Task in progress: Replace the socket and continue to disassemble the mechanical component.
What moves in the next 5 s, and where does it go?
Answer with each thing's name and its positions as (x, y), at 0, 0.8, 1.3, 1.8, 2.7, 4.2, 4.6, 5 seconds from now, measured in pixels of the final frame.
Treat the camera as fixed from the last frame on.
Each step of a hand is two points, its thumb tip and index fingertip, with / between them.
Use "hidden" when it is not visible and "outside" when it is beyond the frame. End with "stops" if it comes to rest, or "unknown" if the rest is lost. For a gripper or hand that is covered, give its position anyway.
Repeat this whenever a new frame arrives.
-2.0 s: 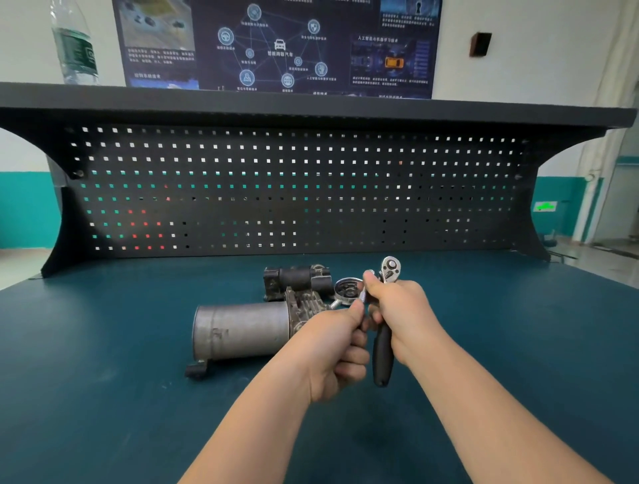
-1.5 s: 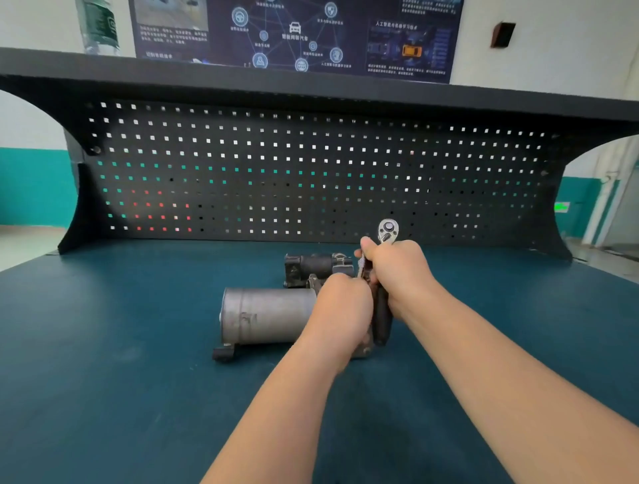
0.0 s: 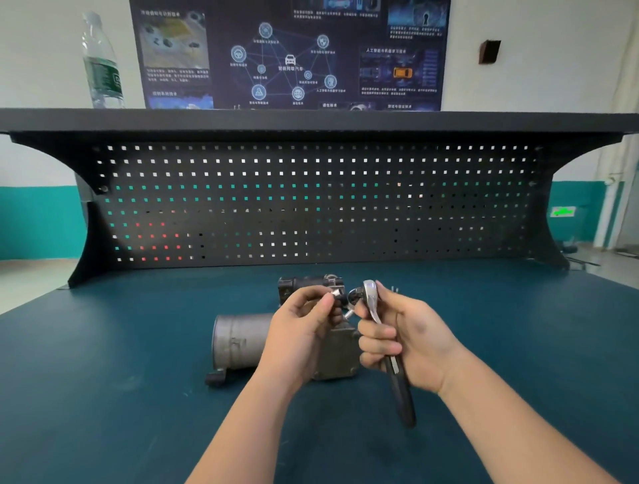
ratchet wrench with black handle: (390, 354) (386, 361) (374, 363) (412, 339) (415, 324) (383, 300) (407, 330) (389, 303)
chrome bit socket: (334, 293) (344, 301) (344, 301) (364, 345) (362, 342) hidden (358, 333) (356, 333)
left hand: (334, 298)/(332, 293) (341, 307)/(343, 298) (349, 304)/(350, 294) (375, 342)/(387, 354) (368, 339)/(383, 348) (369, 330)/(378, 340) (369, 334)/(381, 343) (371, 329)/(380, 332)
right hand: (370, 281)/(362, 316) (365, 292)/(357, 325) (364, 290)/(354, 344) (376, 374)/(393, 345) (409, 294)/(415, 315) (363, 289)/(383, 295) (410, 315)/(412, 319) (375, 284)/(393, 289)

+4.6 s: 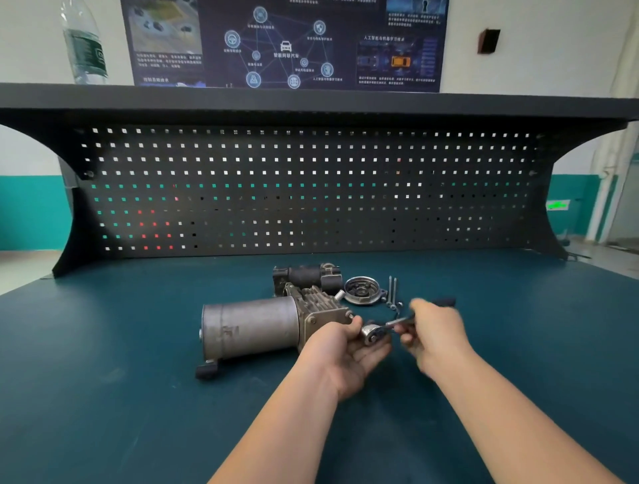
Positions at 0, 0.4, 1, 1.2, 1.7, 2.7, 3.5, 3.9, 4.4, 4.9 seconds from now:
ratchet wrench with black handle: (407, 319) (391, 290) (375, 293) (407, 318) (402, 299) (369, 299) (405, 302) (367, 293) (396, 289) (405, 328)
right hand: (411, 303)/(413, 307) (376, 270)/(395, 275) (352, 283)/(364, 282) (409, 299)/(410, 306) (403, 271)/(409, 282) (345, 290)/(361, 296) (406, 284)/(407, 294) (348, 294)/(364, 297) (381, 272)/(390, 282) (403, 309)/(403, 314)

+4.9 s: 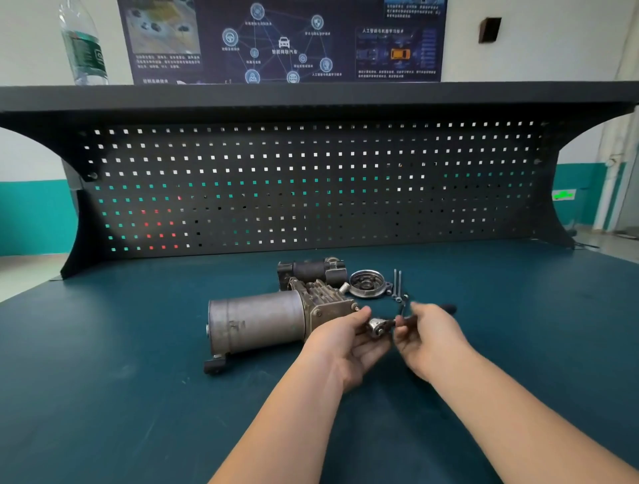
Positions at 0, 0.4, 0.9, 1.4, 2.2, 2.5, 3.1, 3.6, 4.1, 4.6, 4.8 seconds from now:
ratchet wrench with black handle: (411, 319) (407, 289) (390, 283) (379, 284) (408, 285) (411, 283) (402, 269) (418, 286) (401, 272) (392, 277) (417, 296)
chrome bit socket: (361, 314) (360, 312) (359, 313) (359, 312) (366, 316) (369, 316) (383, 314) (375, 315) stops
grey cylindrical motor with metal housing: (281, 317) (281, 317) (281, 317) (281, 317) (280, 324) (282, 328) (286, 342) stops
left hand: (379, 312)/(382, 324) (377, 312)/(381, 320) (374, 310)/(381, 319) (376, 310)/(385, 318) (328, 296)/(318, 288) (335, 311)/(309, 296) (369, 301)/(369, 314) (392, 309)/(396, 314) (392, 310)/(403, 313) stops
right hand: (408, 301)/(408, 305) (403, 269)/(406, 281) (370, 269)/(382, 281) (357, 279)/(369, 285) (400, 266)/(404, 282) (400, 268)/(406, 281) (383, 264)/(395, 273) (408, 269)/(415, 276) (385, 265)/(388, 268) (375, 277)/(381, 264) (412, 282)/(415, 284)

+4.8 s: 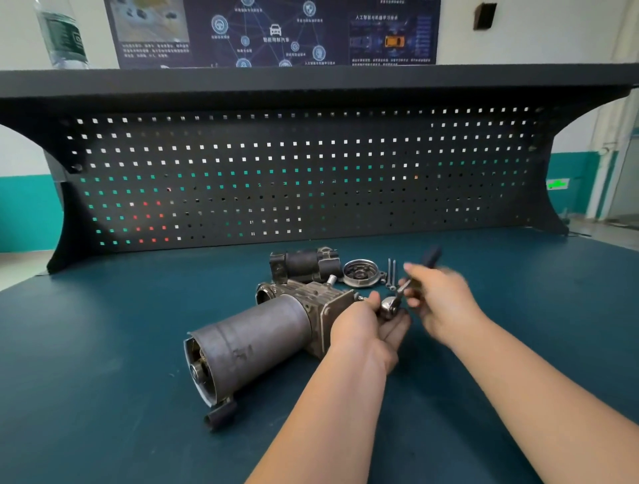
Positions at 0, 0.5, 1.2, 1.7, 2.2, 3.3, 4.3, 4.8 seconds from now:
ratchet wrench with black handle: (410, 283) (402, 259) (411, 282) (408, 266) (399, 261) (400, 261) (412, 286) (412, 292)
right hand: (405, 269)/(408, 271) (387, 249)/(394, 243) (400, 266)/(407, 271) (400, 253)/(405, 261) (382, 252)/(392, 259) (384, 252)/(391, 259) (407, 269)/(410, 273) (405, 272)/(408, 280)

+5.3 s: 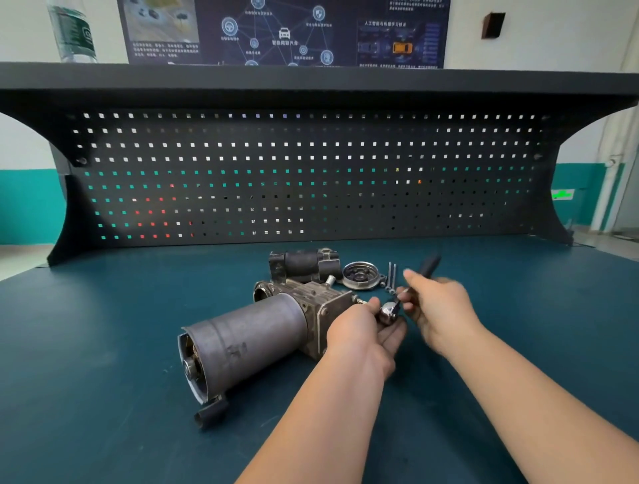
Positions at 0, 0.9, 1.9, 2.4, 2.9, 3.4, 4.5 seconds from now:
ratchet wrench with black handle: (410, 288) (400, 258) (409, 297) (396, 260) (401, 261) (410, 286) (393, 259)
right hand: (405, 269)/(405, 279) (383, 252)/(394, 255) (404, 277)/(406, 284) (384, 251)/(389, 262) (387, 254)/(393, 262) (402, 269)/(403, 277) (376, 256)/(383, 260)

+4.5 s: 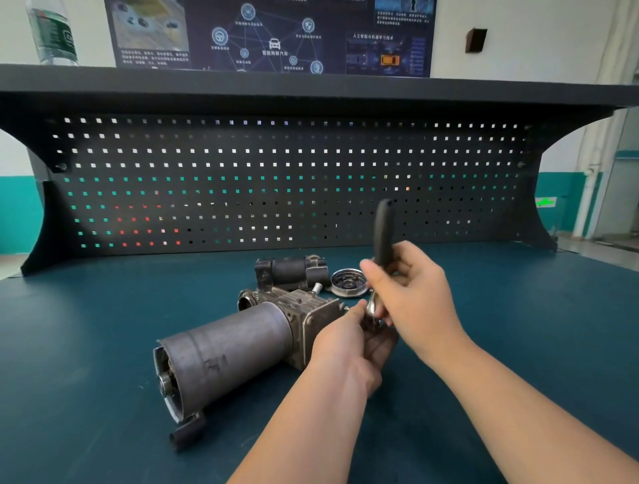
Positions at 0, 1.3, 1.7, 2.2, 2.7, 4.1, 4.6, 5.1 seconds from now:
ratchet wrench with black handle: (379, 265) (445, 267) (473, 290) (465, 289) (367, 295) (367, 287) (353, 277) (364, 280)
chrome bit socket: (350, 310) (403, 299) (425, 291) (415, 283) (321, 338) (319, 322) stops
left hand: (373, 301)/(383, 304) (378, 278)/(387, 285) (361, 294)/(364, 288) (372, 269)/(376, 275) (331, 336)/(351, 335) (338, 323)/(345, 316) (343, 311)/(359, 317) (346, 309)/(361, 320)
right hand: (363, 263)/(370, 267) (441, 245)/(433, 259) (469, 273)/(464, 279) (460, 279)/(455, 282) (354, 280)/(362, 281) (362, 265)/(364, 276) (335, 272)/(339, 267) (354, 262)/(354, 265)

